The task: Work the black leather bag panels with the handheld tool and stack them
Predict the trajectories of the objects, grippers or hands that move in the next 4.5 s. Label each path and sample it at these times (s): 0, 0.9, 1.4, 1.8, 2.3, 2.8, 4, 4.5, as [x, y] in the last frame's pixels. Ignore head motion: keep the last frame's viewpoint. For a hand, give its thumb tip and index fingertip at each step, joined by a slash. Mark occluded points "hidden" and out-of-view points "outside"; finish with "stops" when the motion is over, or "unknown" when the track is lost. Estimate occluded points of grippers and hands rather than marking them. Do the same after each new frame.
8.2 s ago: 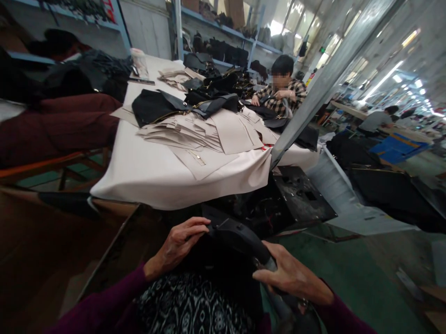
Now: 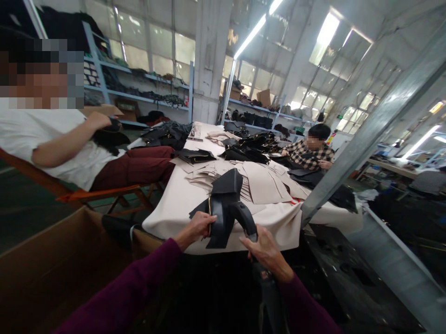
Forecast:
dark gray handheld tool: [251, 232] [255, 224] [277, 237] [295, 251] [308, 287] [333, 282] [304, 278] [261, 231]
black leather bag panel with zipper: [223, 204] [232, 209] [235, 231] [256, 265] [253, 261] [255, 258] [218, 198] [214, 196]
left hand: [219, 215]/[212, 224] [229, 208]/[230, 205] [234, 217]/[236, 211] [255, 244]/[254, 239] [259, 238]/[254, 233] [259, 236]/[258, 235] [221, 222]/[229, 220] [226, 221]/[233, 215]
right hand: [242, 240]/[248, 240] [245, 229]/[249, 229] [266, 242]/[268, 248] [279, 255]/[282, 262] [296, 305]/[300, 301] [318, 302]/[323, 303] [294, 288]/[301, 292] [255, 233]/[259, 236]

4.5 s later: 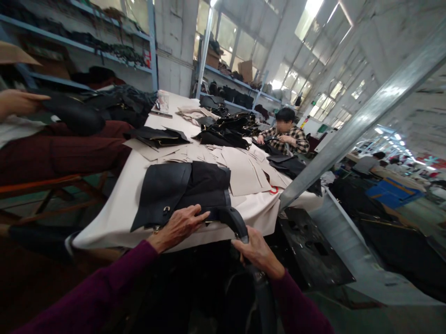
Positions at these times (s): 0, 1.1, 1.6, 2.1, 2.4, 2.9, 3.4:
dark gray handheld tool: [242, 235] [228, 233] [216, 233] [201, 232] [182, 230] [193, 220] [195, 234]
black leather bag panel with zipper: [185, 193] [182, 193] [183, 195] [177, 194] [173, 192] [175, 193] [184, 196]
left hand: [200, 222]/[209, 214] [156, 230]/[165, 240] [136, 219]/[148, 239] unknown
right hand: [234, 239]/[239, 241] [218, 247]/[224, 245] unknown

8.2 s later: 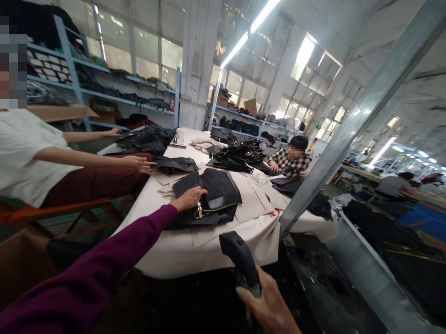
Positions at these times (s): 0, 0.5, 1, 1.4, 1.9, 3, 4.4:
dark gray handheld tool: [247, 269] [226, 221] [228, 231] [216, 221] [218, 227] [265, 260] outside
black leather bag panel with zipper: [210, 190] [207, 187] [207, 192] [207, 196] [209, 196] [214, 204] outside
left hand: [199, 196]/[207, 195] [199, 193]/[198, 196] unknown
right hand: [242, 287]/[245, 287] [220, 232]/[223, 232] [219, 243]/[225, 243] [210, 230]/[215, 233] [210, 238]/[216, 239] [256, 271]/[260, 276] outside

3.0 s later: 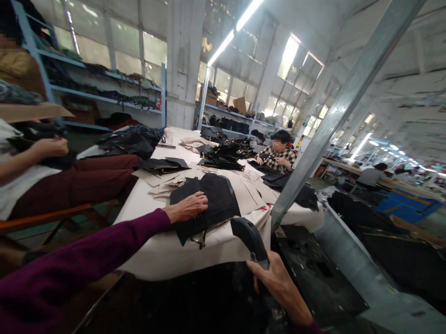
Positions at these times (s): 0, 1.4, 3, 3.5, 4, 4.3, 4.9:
dark gray handheld tool: [257, 249] outside outside outside [267, 298] outside outside
black leather bag panel with zipper: [207, 201] outside outside outside outside outside outside
left hand: [201, 209]/[202, 212] [184, 325]/[193, 295] [212, 314]/[213, 310] [205, 298]/[217, 301] outside/[208, 300] outside/[210, 295] outside/[186, 306]
right hand: [248, 259]/[253, 263] outside outside outside [257, 318]/[262, 321] outside outside

